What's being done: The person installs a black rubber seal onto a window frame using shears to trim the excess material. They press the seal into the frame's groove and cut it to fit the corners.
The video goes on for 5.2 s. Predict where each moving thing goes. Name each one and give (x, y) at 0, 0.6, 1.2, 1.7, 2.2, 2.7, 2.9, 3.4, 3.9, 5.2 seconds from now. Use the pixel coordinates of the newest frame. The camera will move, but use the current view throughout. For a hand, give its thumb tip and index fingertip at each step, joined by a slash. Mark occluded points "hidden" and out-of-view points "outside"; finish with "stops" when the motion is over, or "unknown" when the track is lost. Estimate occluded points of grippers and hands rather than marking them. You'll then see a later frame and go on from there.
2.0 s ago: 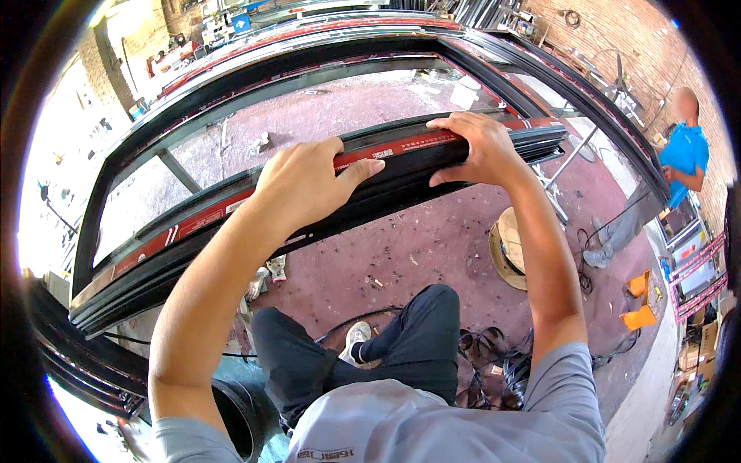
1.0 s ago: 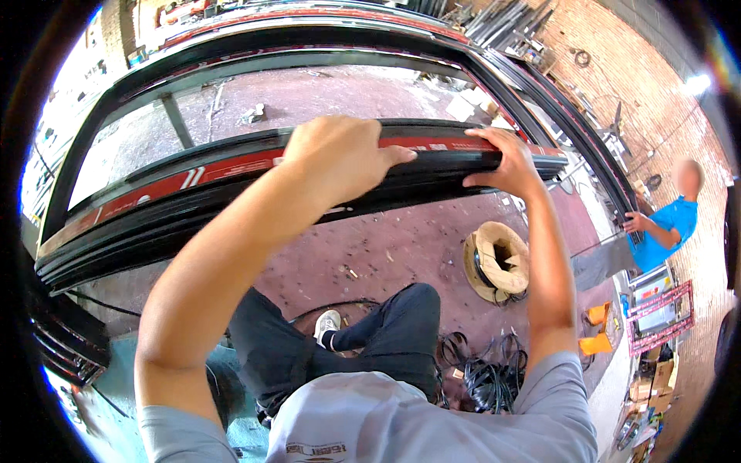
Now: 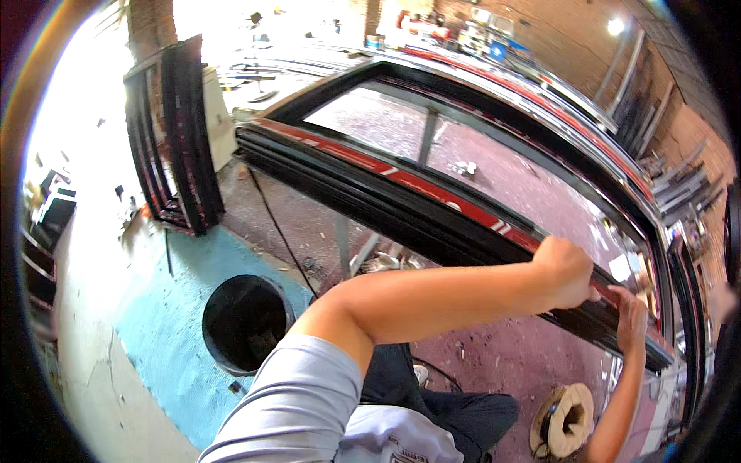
black window frame with red tape: (498, 231) (478, 216) (469, 211) (464, 208) (466, 201) (466, 200) (469, 205) (475, 211) (497, 241) (494, 228)
black rubber seal strip: (486, 237) (466, 225) (457, 219) (449, 214) (440, 204) (428, 200) (418, 196) (413, 193) (490, 247) (481, 234)
left hand: (594, 303)/(567, 281) (576, 290)/(549, 266) (566, 283)/(534, 257) (552, 277)/(522, 248) (542, 268)/(512, 239) (532, 263)/(500, 231) (524, 258)/(491, 227) (516, 251)/(480, 223) (482, 238)/(452, 204) (457, 227)/(430, 200)

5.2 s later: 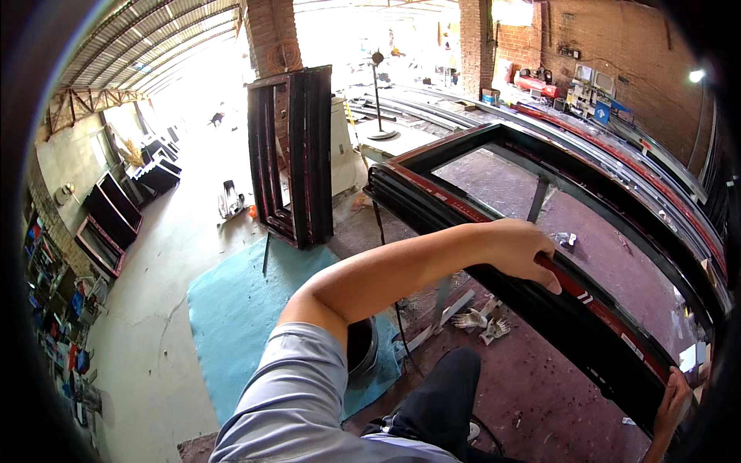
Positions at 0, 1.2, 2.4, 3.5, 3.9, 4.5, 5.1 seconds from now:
black window frame with red tape: (585, 301) (587, 302) (583, 305) (653, 350) (632, 337) (625, 337) (617, 334)
black rubber seal strip: (573, 306) (576, 307) (571, 306) (647, 355) (626, 342) (615, 339) (604, 333)
left hand: (555, 293)/(537, 266) (549, 283)/(527, 252) (524, 265)/(507, 241) (543, 273)/(527, 254) (534, 285)/(525, 258) (565, 304)/(542, 275) (559, 298)/(535, 266)
right hand: (673, 380)/(675, 373) (674, 384)/(679, 373) (675, 380)/(676, 373) (683, 366)/(682, 367) (655, 437)/(674, 424) (657, 395)/(680, 372) (652, 373)/(674, 352)

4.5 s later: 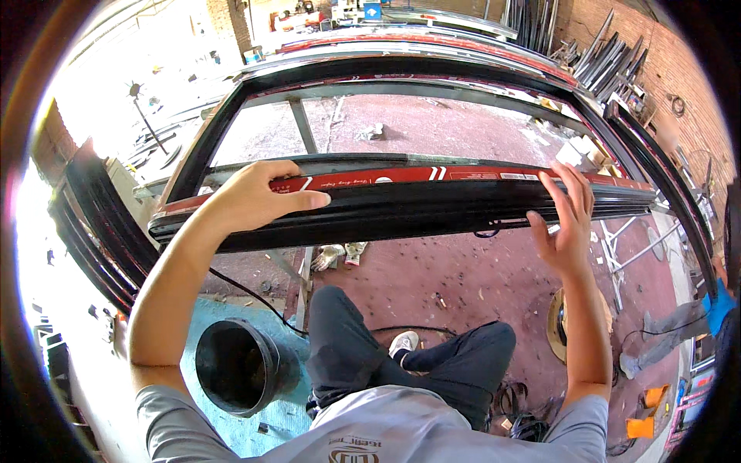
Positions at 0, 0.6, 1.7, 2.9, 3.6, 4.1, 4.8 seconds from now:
black window frame with red tape: (434, 183) (420, 188) (456, 156) (481, 159) (476, 166) (484, 165) (484, 167)
black-handled shears: (487, 231) (487, 231) (487, 231) (481, 215) (480, 219) (488, 223) (481, 220)
black rubber seal strip: (423, 191) (401, 195) (448, 167) (451, 169) (442, 175) (451, 178) (433, 182)
left hand: (323, 202)/(297, 190) (313, 201)/(284, 187) (293, 184)/(269, 183) (312, 189)/(283, 193) (357, 193)/(330, 185) (377, 187)/(341, 187) (272, 226)/(251, 200)
right hand: (532, 210)/(546, 174) (507, 194)/(522, 159) (474, 181)/(492, 136) (464, 229)/(479, 217) (471, 218)/(476, 220) (481, 228)/(487, 229) (473, 224)/(490, 216)

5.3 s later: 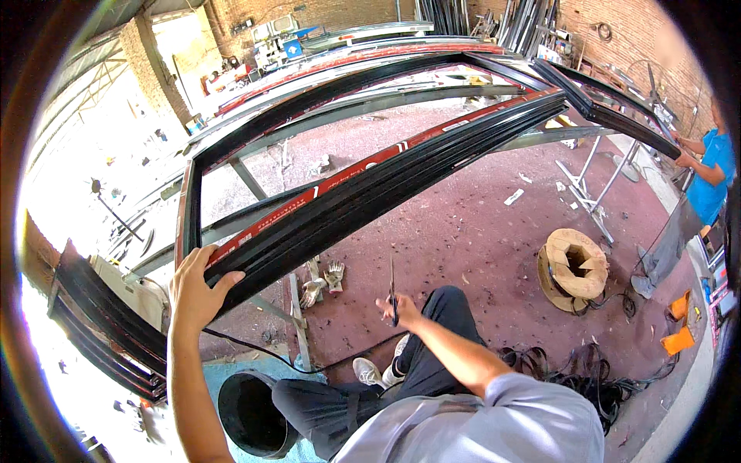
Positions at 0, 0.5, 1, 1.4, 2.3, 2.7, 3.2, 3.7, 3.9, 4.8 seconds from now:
black window frame with red tape: (388, 159) (406, 147) (419, 145) (430, 142) (371, 214) (347, 244) stops
black-handled shears: (393, 292) (450, 234) (421, 199) (423, 194) (466, 202) (403, 336) (368, 380) (362, 380) (358, 378) (359, 374)
black rubber seal strip: (347, 188) (369, 179) (380, 186) (392, 187) (349, 261) (331, 301) (335, 302) (338, 299) stops
left hand: (237, 275)/(213, 249) (261, 273)/(231, 249) (294, 277)/(255, 254) (321, 276)/(277, 251) (320, 345)/(284, 302) (283, 369)/(287, 355) (287, 356)/(290, 355) stops
right hand: (377, 301)/(386, 309) (414, 243)/(427, 253) (391, 207)/(405, 219) (402, 197)/(414, 204) (444, 198)/(451, 205) (395, 367)/(399, 360) (366, 413)/(381, 403) (355, 410)/(376, 401) (350, 410)/(374, 399) (346, 399)/(370, 395)

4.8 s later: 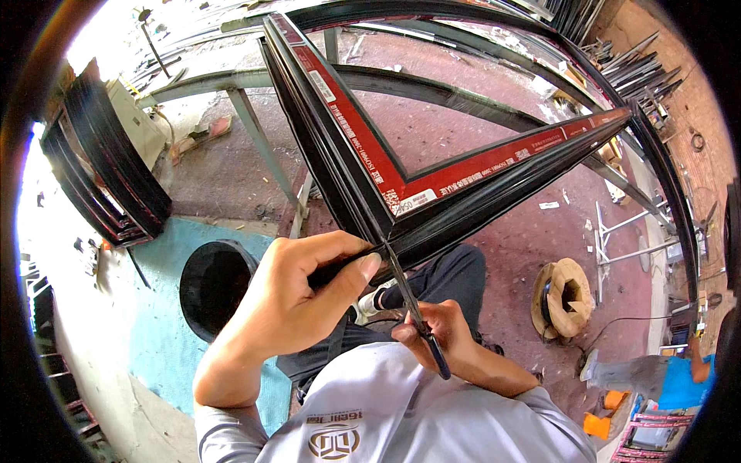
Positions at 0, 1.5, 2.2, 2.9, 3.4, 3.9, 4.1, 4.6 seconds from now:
black-handled shears: (415, 310) (434, 302) (473, 297) (525, 264) stops
black rubber seal strip: (446, 214) (479, 211) (513, 165) (570, 172) (565, 169) stops
left hand: (372, 262)/(370, 263) (347, 311)/(355, 296) (451, 263)/(460, 259) (568, 199)/(557, 203) (559, 199)/(546, 204) (558, 203)/(546, 208) (558, 205)/(545, 212) (560, 206)/(545, 215)
right hand: (384, 333)/(408, 337) (419, 305)/(428, 311) (458, 305)/(454, 312) (531, 297)/(492, 288) (523, 293)/(500, 291) (528, 291)/(505, 291) (524, 293)/(499, 290) (527, 295)/(499, 293)

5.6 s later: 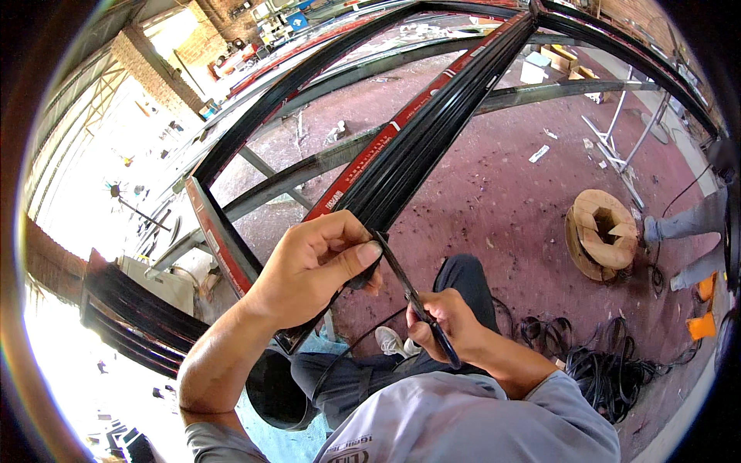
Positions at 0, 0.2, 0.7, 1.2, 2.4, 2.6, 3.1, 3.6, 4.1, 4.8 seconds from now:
black-handled shears: (416, 301) (415, 305) (424, 300) (409, 306) (456, 254) (446, 231) (408, 212) (433, 168) (409, 180) hidden
black rubber seal strip: (370, 197) (372, 199) (371, 201) (369, 201) (326, 239) (326, 239) (326, 239) (326, 239) (326, 239) (286, 320)
left hand: (375, 248)/(371, 260) (378, 253)/(373, 264) (374, 254)/(371, 264) (375, 252)/(371, 264) (381, 424)/(374, 405) (392, 389)/(390, 378) (321, 370)/(299, 365) (325, 354)/(303, 339) (327, 350)/(309, 335) (319, 341)/(304, 333)
right hand: (404, 332)/(419, 328) (399, 334)/(416, 330) (416, 330)/(408, 329) (395, 339)/(402, 330) (433, 256)/(449, 272) (431, 241)/(450, 245) (403, 214)/(414, 208) (427, 180)/(433, 182) (471, 202)/(472, 197) (309, 302)/(287, 312)

